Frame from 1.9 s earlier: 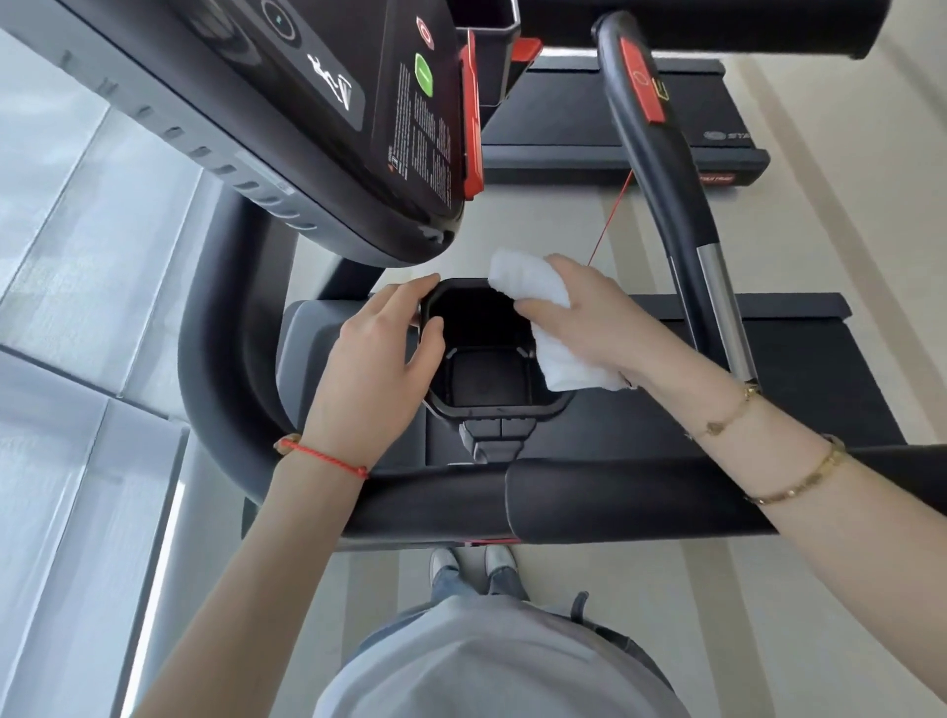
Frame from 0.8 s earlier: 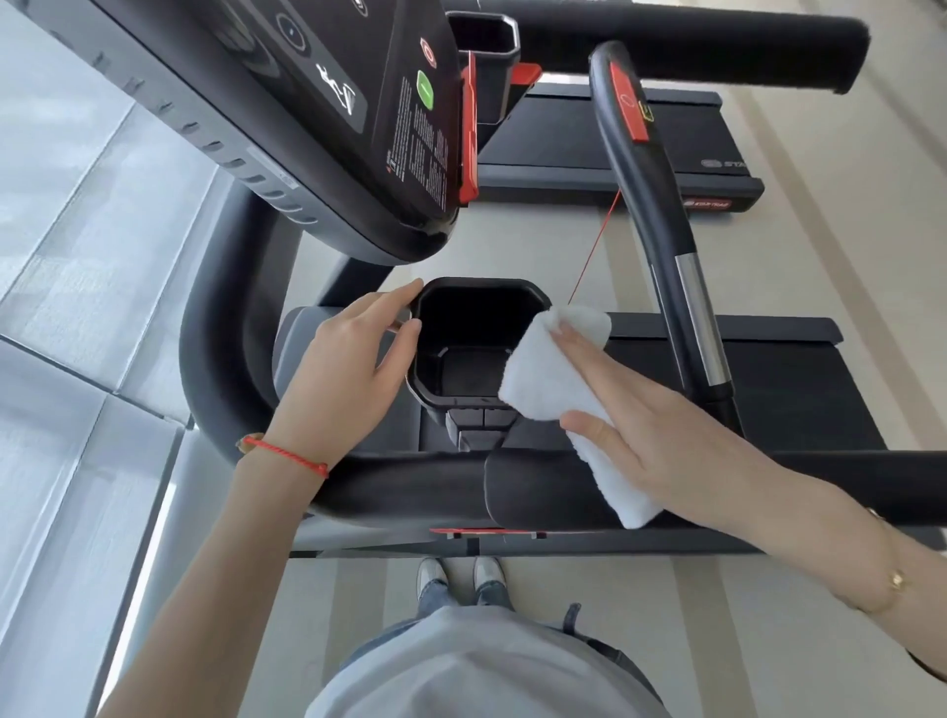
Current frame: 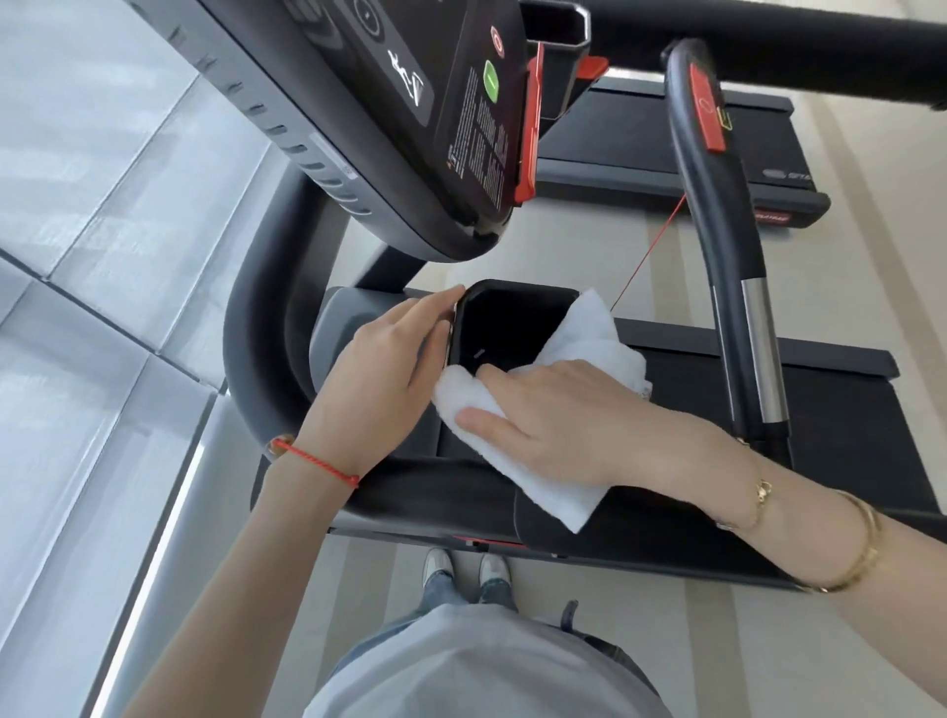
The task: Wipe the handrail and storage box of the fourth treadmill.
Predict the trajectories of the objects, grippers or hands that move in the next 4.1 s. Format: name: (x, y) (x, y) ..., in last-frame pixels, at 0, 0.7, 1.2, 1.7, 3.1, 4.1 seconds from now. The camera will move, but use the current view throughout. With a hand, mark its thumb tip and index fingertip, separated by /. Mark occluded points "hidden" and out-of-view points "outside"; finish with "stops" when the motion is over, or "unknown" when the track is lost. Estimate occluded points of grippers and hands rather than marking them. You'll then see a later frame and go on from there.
white cleaning tissue: (550, 407) (619, 403) (583, 387) (640, 388) (568, 330) (587, 383)
left hand: (438, 324)/(458, 286) (457, 333)/(463, 285) (460, 334)/(464, 283) (460, 333)/(465, 286) (464, 334)/(460, 289) (465, 332)/(475, 275)
right hand: (463, 413)/(511, 422) (630, 404)/(628, 356) (564, 378)/(596, 329) (646, 376)/(664, 325) (536, 303)/(551, 289) (554, 347)/(588, 329)

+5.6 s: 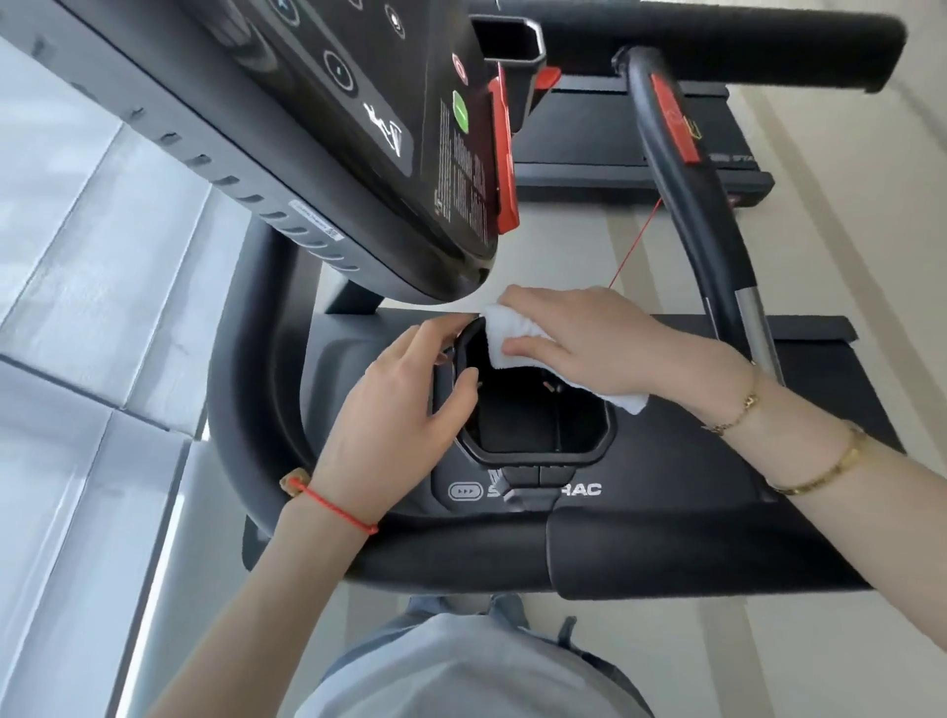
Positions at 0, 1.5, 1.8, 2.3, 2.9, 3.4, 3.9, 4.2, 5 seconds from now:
white cleaning tissue: (542, 349) (536, 352) (577, 372) (595, 417) (593, 417) (562, 420) (553, 415) (572, 412) (568, 361)
left hand: (473, 371)/(472, 315) (472, 410)/(452, 345) (467, 391)/(457, 319) (478, 358)/(483, 305) (469, 351)/(484, 306) (466, 353)/(482, 307) (468, 354)/(484, 304) (468, 353)/(481, 304) (466, 360)/(475, 303)
right hand: (502, 338)/(510, 319) (507, 344)/(507, 318) (534, 340)/(559, 335) (560, 372)/(586, 353) (581, 425)/(591, 345) (503, 473)/(517, 455) (492, 468)/(528, 465) (550, 465)/(538, 443) (551, 339)/(560, 269)

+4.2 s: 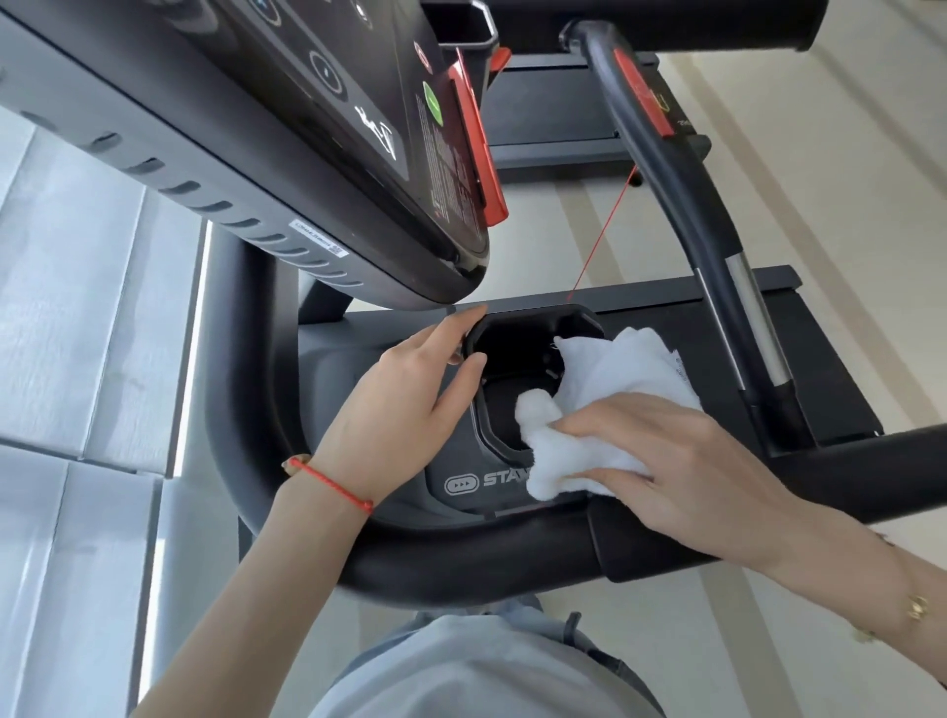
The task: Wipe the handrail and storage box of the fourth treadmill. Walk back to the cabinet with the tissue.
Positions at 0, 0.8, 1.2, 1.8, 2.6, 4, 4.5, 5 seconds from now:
white cleaning tissue: (598, 400) (578, 347) (580, 371) (703, 424) (813, 503) outside outside outside
left hand: (481, 354)/(485, 301) (478, 361)/(479, 300) (486, 371)/(475, 304) (523, 422)/(507, 366) (669, 521)/(669, 479) outside outside outside
right hand: (585, 456)/(566, 435) (561, 328)/(559, 256) (570, 364)/(565, 274) (698, 418)/(638, 382) (754, 501)/(736, 461) outside outside outside

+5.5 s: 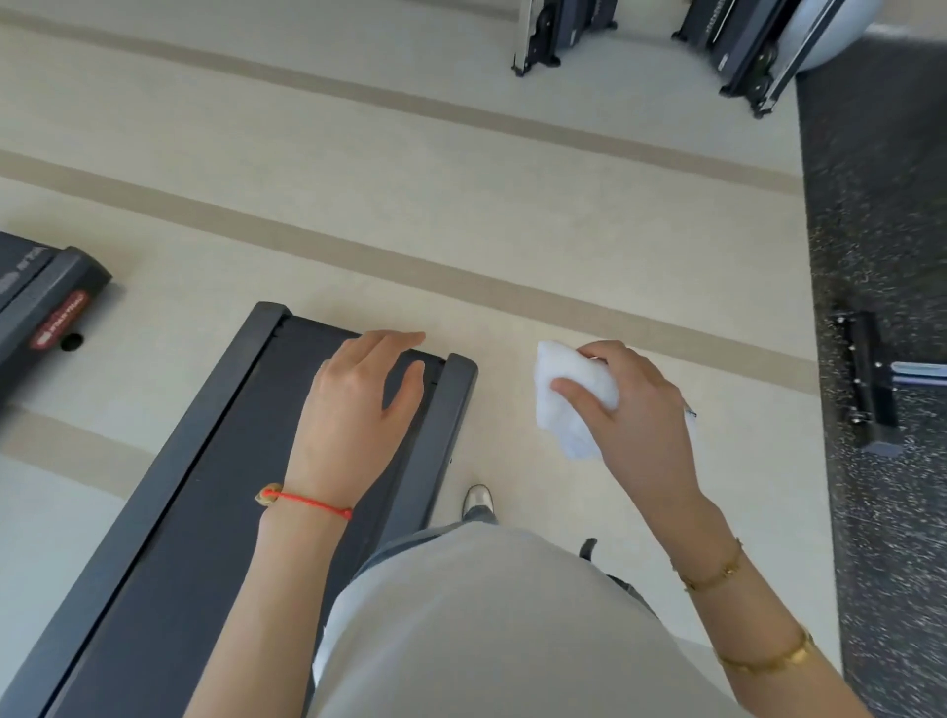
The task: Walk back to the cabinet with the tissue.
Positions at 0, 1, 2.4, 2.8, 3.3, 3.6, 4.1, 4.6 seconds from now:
white cleaning tissue: (576, 397) (581, 25) outside outside outside outside outside outside
left hand: (410, 369)/(416, 340) (475, 26)/(475, 19) outside outside outside outside outside outside
right hand: (564, 379)/(580, 363) (572, 12)/(580, 8) outside outside outside outside outside outside

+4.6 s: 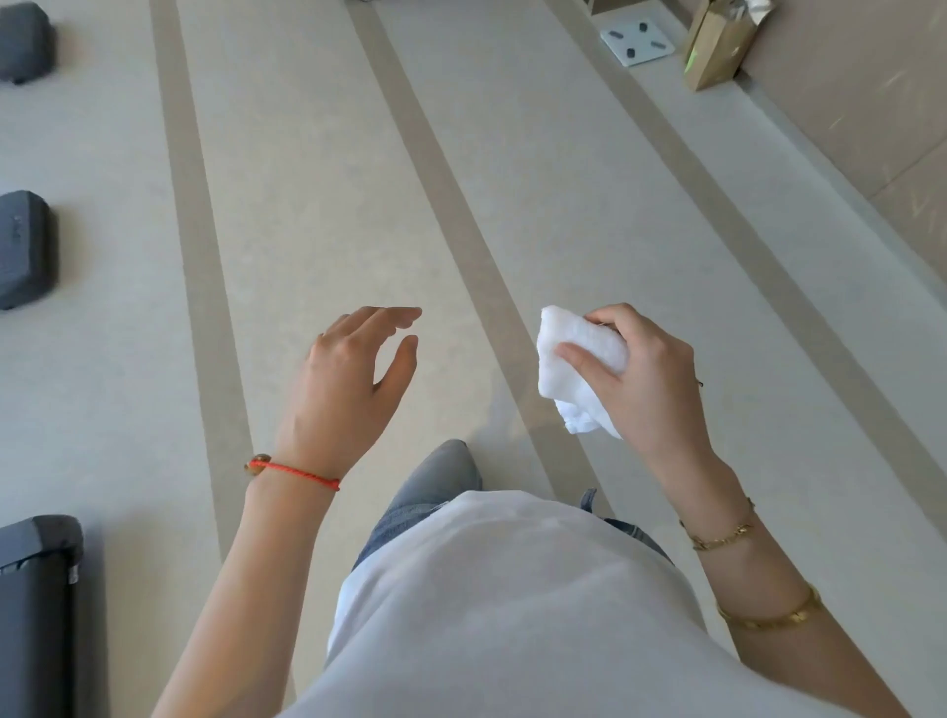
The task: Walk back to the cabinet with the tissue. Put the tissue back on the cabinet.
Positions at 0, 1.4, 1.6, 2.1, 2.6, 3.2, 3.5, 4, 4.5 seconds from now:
white cleaning tissue: (579, 367) outside outside outside outside outside outside outside outside
left hand: (404, 341)/(414, 319) outside outside outside outside outside outside outside outside
right hand: (565, 343)/(588, 337) outside outside outside outside outside outside outside outside

